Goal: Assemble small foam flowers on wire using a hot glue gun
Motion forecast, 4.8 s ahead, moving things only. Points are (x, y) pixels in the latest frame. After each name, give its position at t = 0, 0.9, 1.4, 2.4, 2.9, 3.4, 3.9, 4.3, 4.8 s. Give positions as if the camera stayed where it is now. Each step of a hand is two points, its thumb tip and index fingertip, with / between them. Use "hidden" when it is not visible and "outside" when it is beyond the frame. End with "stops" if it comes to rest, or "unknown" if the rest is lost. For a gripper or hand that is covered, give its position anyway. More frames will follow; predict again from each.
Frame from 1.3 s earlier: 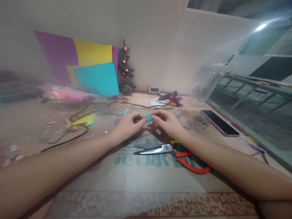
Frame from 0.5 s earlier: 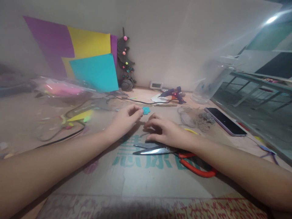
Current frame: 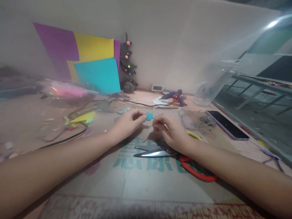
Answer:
small turquoise foam flower: (150, 116) (151, 132) stops
short thin wire piece: (151, 126) (154, 120) (153, 121) (152, 123) (151, 122) (151, 122) (152, 122) hidden hidden
left hand: (148, 116)/(146, 121) (148, 117)/(151, 119) (152, 122)/(153, 128) (153, 126)/(148, 129) (153, 127)/(150, 122) (153, 120)/(152, 128) (153, 125)/(149, 129) (154, 126)/(149, 128) (154, 127)/(148, 128)
right hand: (157, 124)/(153, 125) (158, 118)/(155, 119) (157, 119)/(154, 121) (154, 121)/(151, 124) stops

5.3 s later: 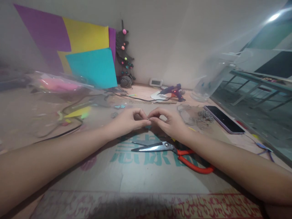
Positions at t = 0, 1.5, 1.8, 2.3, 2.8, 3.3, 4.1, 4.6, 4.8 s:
small turquoise foam flower: (148, 127) (148, 127) (148, 127) (148, 127) (148, 127) (148, 127) (148, 127) (148, 124) (149, 118)
left hand: (152, 122)/(145, 123) (151, 118)/(148, 124) (151, 120)/(146, 124) (152, 121)/(146, 123) (151, 121)/(145, 123) (151, 121)/(145, 123) (149, 122)/(152, 117) (149, 126)/(149, 122) (149, 119)/(150, 117)
right hand: (151, 118)/(148, 120) (152, 115)/(149, 118) (152, 116)/(149, 118) (151, 117)/(147, 115) (151, 117)/(146, 116) (150, 117)/(147, 118) (156, 112)/(154, 112) stops

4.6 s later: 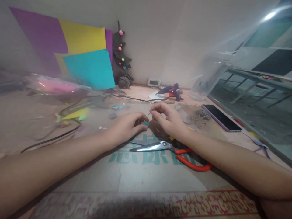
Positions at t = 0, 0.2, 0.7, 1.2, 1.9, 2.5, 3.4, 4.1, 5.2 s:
small turquoise foam flower: (146, 124) (146, 118) (148, 117) (148, 117) (148, 119) (146, 115) (144, 109) (145, 112) (143, 112)
dark blue hot glue gun: (169, 89) (169, 89) (169, 89) (169, 89) (169, 89) (169, 89) (170, 89) (172, 89) (170, 118)
left hand: (147, 126)/(147, 122) (146, 119)/(148, 117) (148, 118)/(146, 118) (147, 118)/(146, 120) (147, 117)/(146, 121) (146, 114)/(143, 119) (142, 109)/(139, 115) (142, 111)/(139, 117) (142, 111)/(139, 115)
right hand: (153, 112)/(152, 113) (152, 113)/(151, 114) (151, 114)/(149, 115) (151, 114)/(150, 115) (150, 115)/(148, 116) (152, 113)/(149, 112) (180, 93)/(179, 93) (175, 98)/(176, 93) (162, 123)/(167, 123)

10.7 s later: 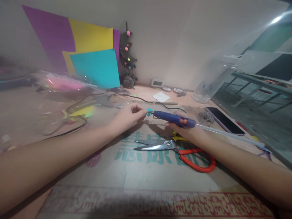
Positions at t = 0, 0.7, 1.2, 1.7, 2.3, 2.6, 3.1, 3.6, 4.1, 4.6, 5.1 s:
small turquoise foam flower: (150, 112) (149, 112) (148, 110) (147, 109) (148, 110) (149, 111) (150, 112) (146, 106) (147, 108) (148, 110) (149, 110)
short thin wire piece: hidden hidden hidden hidden hidden hidden hidden hidden (151, 121) (153, 113) (154, 115)
dark blue hot glue gun: (174, 119) (174, 118) (175, 118) (175, 117) (190, 94) (192, 87) (174, 90) stops
right hand: (166, 123)/(174, 125) (166, 122)/(174, 124) (166, 121)/(173, 123) (165, 121)/(173, 123) (181, 103)/(177, 106) (184, 94)/(182, 96) (172, 97)/(175, 96) unknown

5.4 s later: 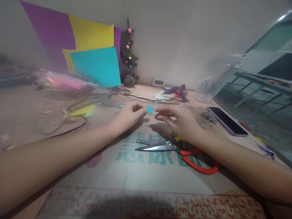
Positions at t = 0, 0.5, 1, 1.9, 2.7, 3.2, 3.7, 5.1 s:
small turquoise foam flower: (150, 109) (152, 113) (153, 115) (152, 114) (151, 116) (151, 112) (151, 114) (151, 121)
left hand: (148, 109)/(144, 113) (150, 113)/(146, 116) (151, 114)/(148, 118) (152, 119)/(148, 122) (151, 120)/(149, 124) (153, 116)/(148, 120) (152, 118)/(148, 122) (149, 109)/(145, 111)
right hand: (158, 116)/(155, 114) (157, 114)/(158, 116) (155, 116)/(155, 118) (155, 116)/(156, 119) (158, 114)/(156, 116) (156, 113)/(158, 118) (154, 114)/(154, 117) (154, 119)/(155, 122)

